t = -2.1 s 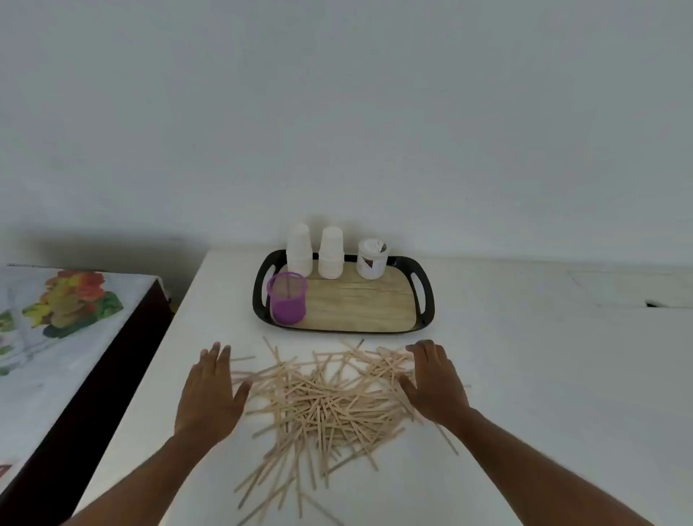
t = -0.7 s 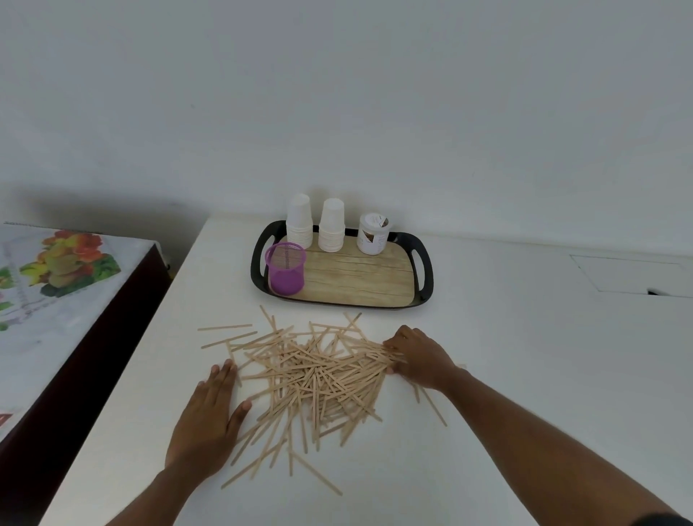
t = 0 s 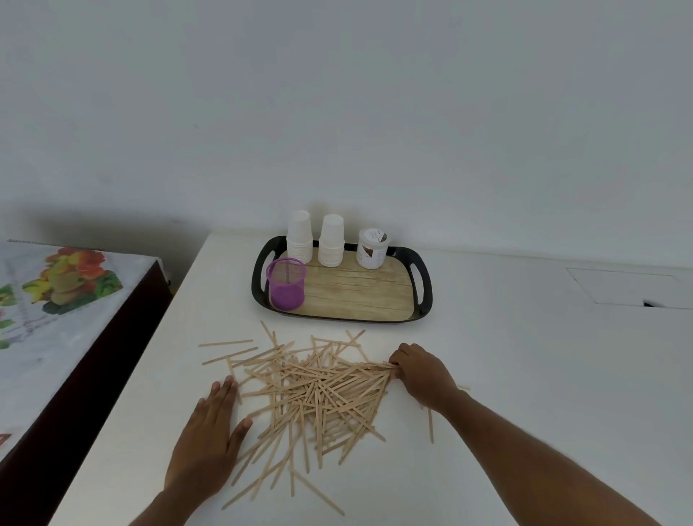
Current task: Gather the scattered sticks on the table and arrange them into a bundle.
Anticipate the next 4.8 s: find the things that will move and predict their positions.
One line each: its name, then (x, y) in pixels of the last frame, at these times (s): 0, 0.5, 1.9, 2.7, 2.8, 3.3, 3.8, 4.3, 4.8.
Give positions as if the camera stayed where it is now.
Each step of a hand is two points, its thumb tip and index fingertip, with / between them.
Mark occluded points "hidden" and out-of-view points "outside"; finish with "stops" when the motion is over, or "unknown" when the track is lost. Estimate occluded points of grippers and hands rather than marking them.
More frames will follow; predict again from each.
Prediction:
bundle of wooden sticks: hidden (388, 370) (397, 351) (380, 325) (370, 330) (352, 337) (321, 334) (338, 324) (334, 339)
left hand: (245, 418)/(227, 380) (274, 390)/(249, 365) (317, 385)/(293, 350) (375, 318)/(367, 327) (376, 318)/(383, 331) (343, 327)/(353, 329) (304, 318)/(314, 317) (333, 320)/(350, 323) (336, 331)/(347, 335)
right hand: (393, 365)/(391, 360) (400, 364)/(395, 358) (412, 348)/(410, 350) (389, 331)/(386, 339) (380, 339)/(376, 346) (361, 343)/(356, 341) (383, 354)/(378, 344) (344, 329)/(349, 322) (349, 350)/(342, 341)

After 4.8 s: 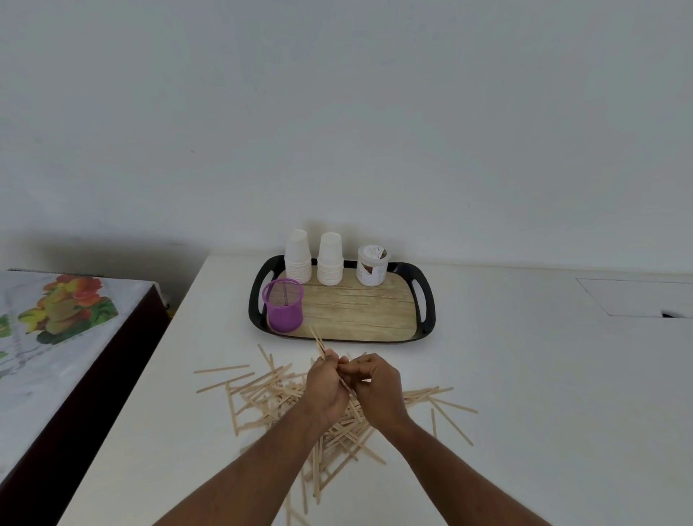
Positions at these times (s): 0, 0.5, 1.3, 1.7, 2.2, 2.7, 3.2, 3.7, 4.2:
bundle of wooden sticks: (331, 363) (331, 353) (359, 340) (369, 337) (358, 342) (343, 370) (258, 396) (264, 406) (256, 404)
left hand: (334, 355)/(344, 359) (337, 354)/(350, 353) (356, 320)/(367, 332) (379, 334)/(389, 334) (373, 342)/(376, 351) (350, 371)/(350, 387) (268, 394)/(272, 408) (275, 398)/(282, 410) (266, 399)/(275, 406)
right hand: (347, 375)/(339, 366) (348, 352)/(351, 339) (398, 353)/(361, 356) (393, 347)/(362, 337) (401, 321)/(373, 320) (368, 360)/(359, 340) (405, 416)/(419, 382) (383, 425)/(369, 374) (378, 401)/(374, 390)

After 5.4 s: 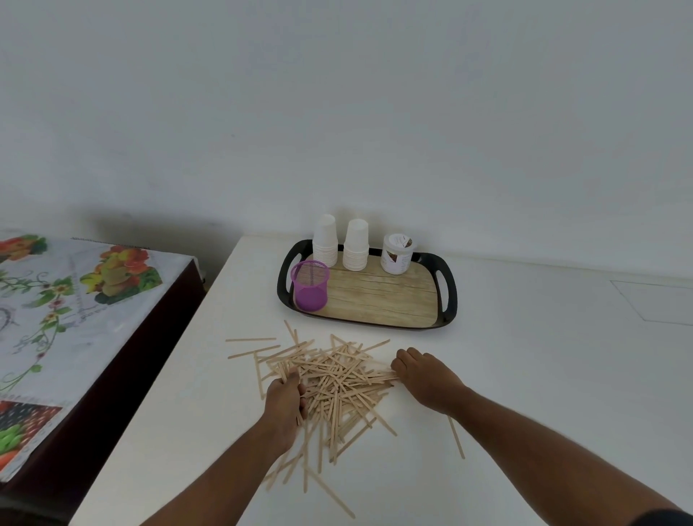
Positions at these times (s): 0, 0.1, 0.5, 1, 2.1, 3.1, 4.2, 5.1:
bundle of wooden sticks: (286, 376) (286, 377) (293, 377) (320, 367) (347, 350) (359, 348) (354, 359) (388, 329)
left hand: (295, 372)/(302, 384) (296, 373)/(301, 384) (301, 374)/(307, 387) (329, 362)/(336, 378) (363, 347)/(371, 362) (355, 333)/(368, 336) (344, 332)/(368, 344) (399, 323)/(403, 322)
right hand: (408, 370)/(399, 366) (410, 370)/(401, 366) (425, 368)/(412, 358) (422, 375)/(414, 369) (365, 379)/(361, 365) (384, 340)/(368, 338) (363, 356)/(362, 350) (412, 342)/(381, 325)

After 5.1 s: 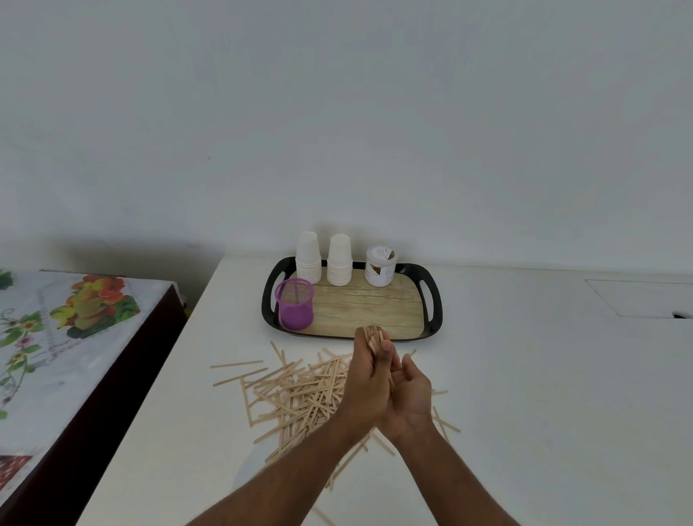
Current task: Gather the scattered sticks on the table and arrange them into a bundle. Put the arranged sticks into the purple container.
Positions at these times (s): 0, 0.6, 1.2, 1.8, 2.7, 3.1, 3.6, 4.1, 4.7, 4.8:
purple mesh container: (296, 304) (296, 304) (296, 304) (296, 304) (296, 304) (299, 301) (308, 320) (278, 390) (195, 419) (187, 422)
bundle of wooden sticks: (376, 345) (383, 348) (364, 347) (333, 350) (345, 334) (355, 335) (347, 317) (278, 388) (203, 420) (197, 422)
left hand: (386, 339)/(390, 337) (382, 353)/(384, 357) (374, 348)/(372, 346) (340, 347)/(344, 339) (317, 308)/(294, 308) (315, 309)/(277, 264) (326, 335)/(291, 291) (300, 408)/(268, 358) (217, 437)/(171, 396) (209, 441)/(164, 400)
right hand: (400, 355)/(368, 341) (375, 353)/(351, 343) (363, 356)/(346, 362) (344, 366)/(341, 350) (350, 343)/(345, 335) (362, 346)/(357, 338) (355, 323)/(351, 306) (289, 388)/(271, 362) (267, 376)/(265, 364) (256, 385)/(254, 364)

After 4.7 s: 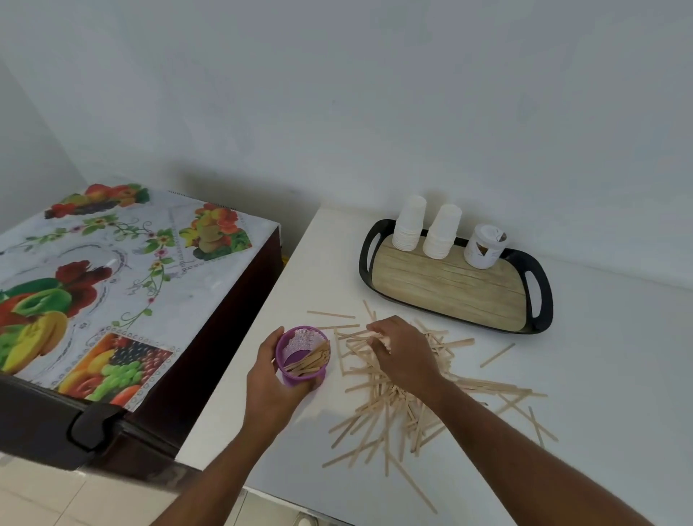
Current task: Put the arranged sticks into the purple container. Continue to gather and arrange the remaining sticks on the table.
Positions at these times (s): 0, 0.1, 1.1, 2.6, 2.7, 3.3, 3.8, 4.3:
bundle of wooden sticks: hidden hidden hidden hidden hidden hidden (442, 368) (458, 340)
pile of loose wooden sticks: (401, 394) (401, 394) (403, 385) (413, 388) (411, 383) (406, 381) (414, 384) (470, 389)
left hand: (324, 379)/(287, 332) (315, 381)/(279, 334) (318, 412)/(298, 392) (389, 407)/(370, 361) (389, 407)/(371, 363) (388, 406)/(370, 364) (383, 405)/(371, 365) (389, 394)/(377, 356)
right hand: (371, 335)/(368, 322) (356, 340)/(353, 320) (370, 335)/(370, 312) (428, 407)/(399, 353) (426, 395)/(400, 351) (425, 372)/(411, 359) (431, 363)/(421, 356) (452, 350)/(448, 341)

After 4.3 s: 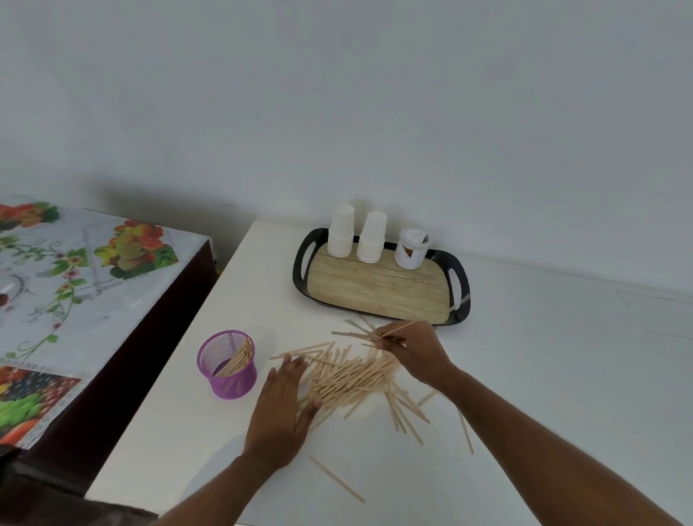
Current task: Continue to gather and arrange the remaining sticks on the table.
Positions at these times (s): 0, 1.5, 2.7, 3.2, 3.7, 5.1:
bundle of wooden sticks: (381, 335) (364, 329) (391, 317) (383, 309) (380, 327) (370, 336)
left hand: (318, 394)/(307, 359) (365, 326)/(369, 325) (392, 313)/(405, 314) (391, 313)/(398, 318) (395, 330)/(394, 341) (369, 341)/(369, 354)
right hand: (377, 345)/(372, 337) (376, 332)/(372, 326) (398, 336)/(382, 321) (408, 325)/(384, 330) (388, 291)/(379, 273) (369, 339)/(367, 310)

